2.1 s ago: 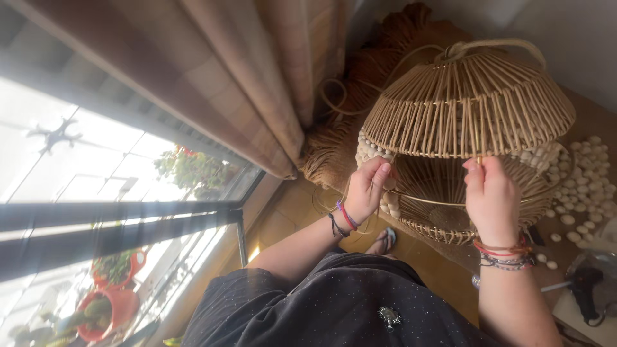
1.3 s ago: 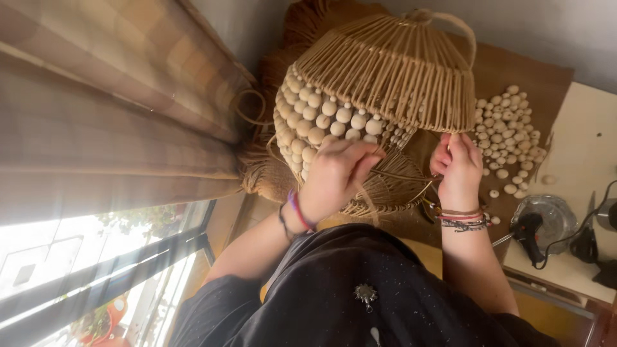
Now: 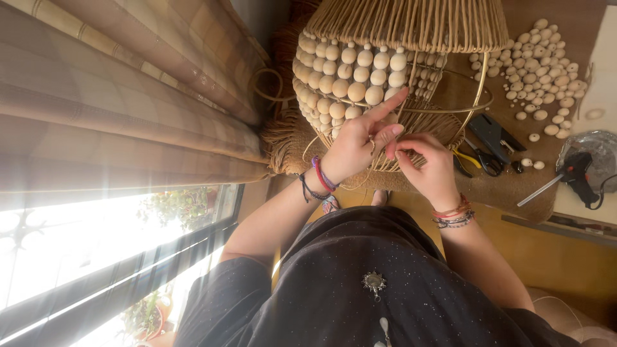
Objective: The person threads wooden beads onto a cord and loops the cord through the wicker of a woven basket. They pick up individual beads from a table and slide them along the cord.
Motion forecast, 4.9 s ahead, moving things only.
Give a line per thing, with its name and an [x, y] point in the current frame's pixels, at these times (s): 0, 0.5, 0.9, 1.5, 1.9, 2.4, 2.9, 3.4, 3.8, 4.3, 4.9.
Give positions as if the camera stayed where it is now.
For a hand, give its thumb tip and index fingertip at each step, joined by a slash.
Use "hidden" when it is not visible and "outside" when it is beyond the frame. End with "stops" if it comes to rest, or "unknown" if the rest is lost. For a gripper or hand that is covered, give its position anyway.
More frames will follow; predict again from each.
woven wicker basket with beads: [397, 67] [397, 67] [397, 67] [404, 56] [406, 48] [408, 41] [396, 61] [396, 60] [396, 55] [399, 44] [390, 60]
thin tan cord: [374, 145] [380, 145] [389, 155] [398, 180] [402, 129] [400, 135] [382, 162] [377, 162] [387, 154] [387, 117] [401, 104]
left hand: [402, 127]/[407, 93] [406, 128]/[409, 93] [412, 135]/[418, 101] [408, 140]/[409, 110] [410, 65]/[411, 39] [413, 96]/[414, 66] [403, 109]/[401, 97] [402, 110]/[399, 99] [405, 100]/[395, 87] [429, 66]/[421, 71] [412, 111]/[414, 126]
right hand: [395, 151]/[394, 148] [398, 154]/[397, 147] [405, 152]/[403, 148] [417, 80]/[411, 82] [410, 79]/[399, 84] [420, 73]/[407, 77] [415, 100]/[407, 103] [406, 103]/[396, 105] [410, 101]/[397, 97] [399, 105]/[401, 110] [401, 133]/[415, 138]

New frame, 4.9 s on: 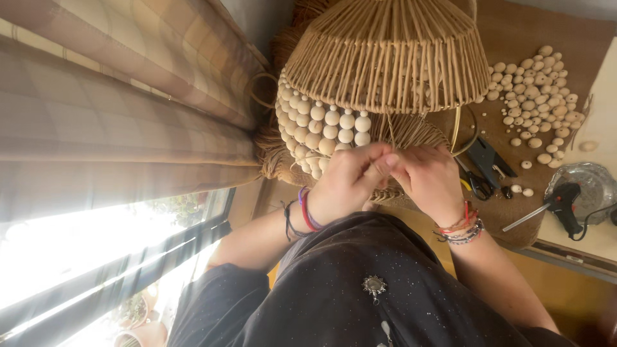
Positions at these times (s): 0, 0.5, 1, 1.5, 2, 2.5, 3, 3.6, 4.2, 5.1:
woven wicker basket with beads: [383, 92] [384, 96] [382, 96] [384, 102] [387, 101] [379, 98] [384, 94] [396, 98] [411, 96] [411, 96]
thin tan cord: [389, 140] [388, 173] [384, 190] [397, 171] [420, 163] [412, 164] [419, 193] [453, 144] [479, 169] [472, 192]
left hand: [396, 160]/[397, 172] [391, 249]/[387, 219] [387, 263]/[406, 241] [380, 221]/[376, 230] [392, 223]/[385, 234] [393, 223]/[396, 243] [418, 240]/[411, 205] [442, 173]/[434, 139] [468, 150]/[488, 153] [477, 158]/[485, 171]
right hand: [389, 163]/[403, 168] [391, 158]/[408, 160] [393, 146]/[409, 154] [393, 148]/[417, 158] [400, 158]/[412, 150] [402, 160]/[400, 155] [455, 148]/[414, 152] [444, 160]/[446, 170] [502, 214]/[508, 227] [488, 242]/[479, 240]

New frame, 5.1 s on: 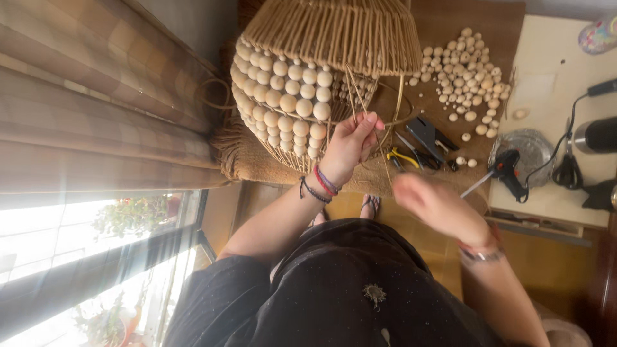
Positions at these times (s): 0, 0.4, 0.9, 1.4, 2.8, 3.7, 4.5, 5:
thin tan cord: [378, 149] [382, 164] [383, 163] [367, 121] [363, 131] [360, 137] [359, 125] [365, 138]
right hand: [401, 196]/[397, 197] [414, 222]/[412, 232] [403, 206]/[412, 215] [373, 154]/[382, 157] [384, 168]/[387, 179] [378, 184]/[385, 190] [376, 159]/[376, 158] [380, 178]/[387, 190]

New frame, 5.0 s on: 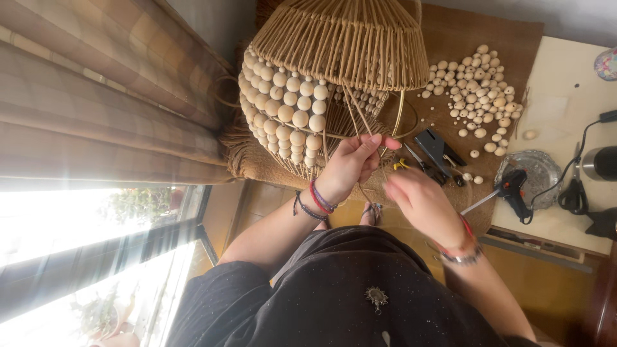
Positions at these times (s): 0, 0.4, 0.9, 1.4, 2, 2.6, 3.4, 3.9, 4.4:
thin tan cord: [376, 149] [376, 151] [379, 171] [381, 180] [376, 153] [379, 183] [371, 172] [385, 169] [443, 112]
left hand: [376, 135]/[394, 145] [376, 137]/[394, 145] [376, 141]/[393, 149] [374, 138]/[392, 147] [377, 139]/[394, 148] [371, 139]/[388, 147] [361, 127]/[380, 142] [398, 128]/[422, 130] [446, 96]/[443, 112]
right hand: [388, 190]/[393, 202] [378, 181]/[387, 189] [394, 210]/[396, 219] [397, 221]/[397, 229] [379, 182]/[379, 195] [397, 218]/[398, 230] [392, 212]/[394, 226] [384, 200]/[374, 216] [463, 153]/[446, 159]

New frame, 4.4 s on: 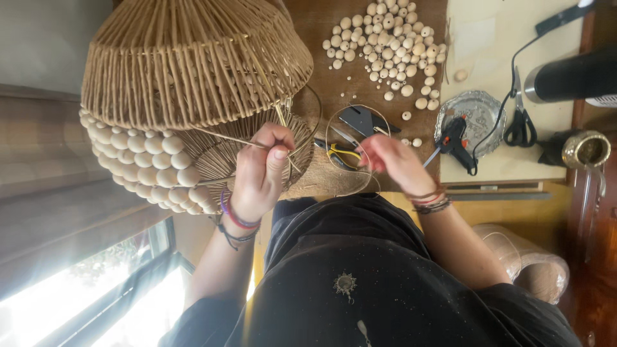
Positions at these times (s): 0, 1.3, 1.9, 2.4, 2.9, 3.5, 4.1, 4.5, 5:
thin tan cord: [287, 159] [303, 146] [290, 155] [291, 151] [292, 150] [295, 146] [294, 145] stops
small wooden bead: hidden [381, 116] [362, 141] [356, 141] [354, 141] hidden hidden hidden hidden
small wooden bead: hidden hidden hidden hidden hidden hidden hidden [367, 118] [355, 141]
left hand: [277, 147]/[293, 152] [344, 143]/[346, 142] [332, 160]/[330, 160] [330, 159]/[329, 160] [330, 159]/[329, 159] [332, 149]/[334, 145] [334, 142]/[332, 145] [328, 140]/[331, 138] [330, 151]/[330, 148]
right hand: [372, 143]/[360, 150] [380, 119]/[380, 109] [362, 144]/[361, 137] [358, 142]/[358, 135] [356, 137]/[352, 136] [379, 97]/[381, 94] [362, 59]/[363, 52] [364, 120]/[362, 111] [355, 146]/[353, 135]

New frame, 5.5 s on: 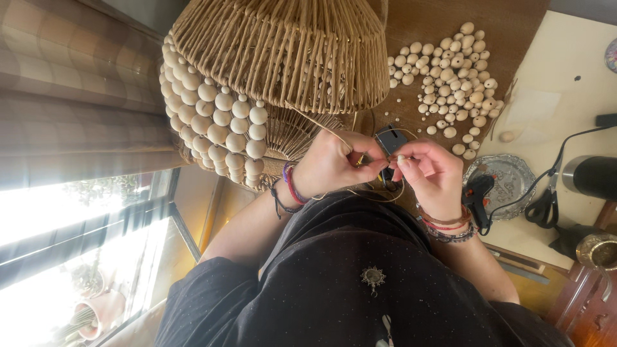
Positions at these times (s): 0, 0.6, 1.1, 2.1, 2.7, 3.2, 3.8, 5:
small wooden bead: [400, 158] [403, 158] [398, 161] [394, 160] [399, 158] [392, 162] [387, 164] hidden
right hand: [400, 160]/[399, 155] [404, 159]/[399, 154] [402, 158]/[401, 155] [398, 158]/[395, 156] [395, 161]/[396, 148] [387, 160]/[395, 154] [388, 163]/[391, 160] [388, 153]/[385, 169]

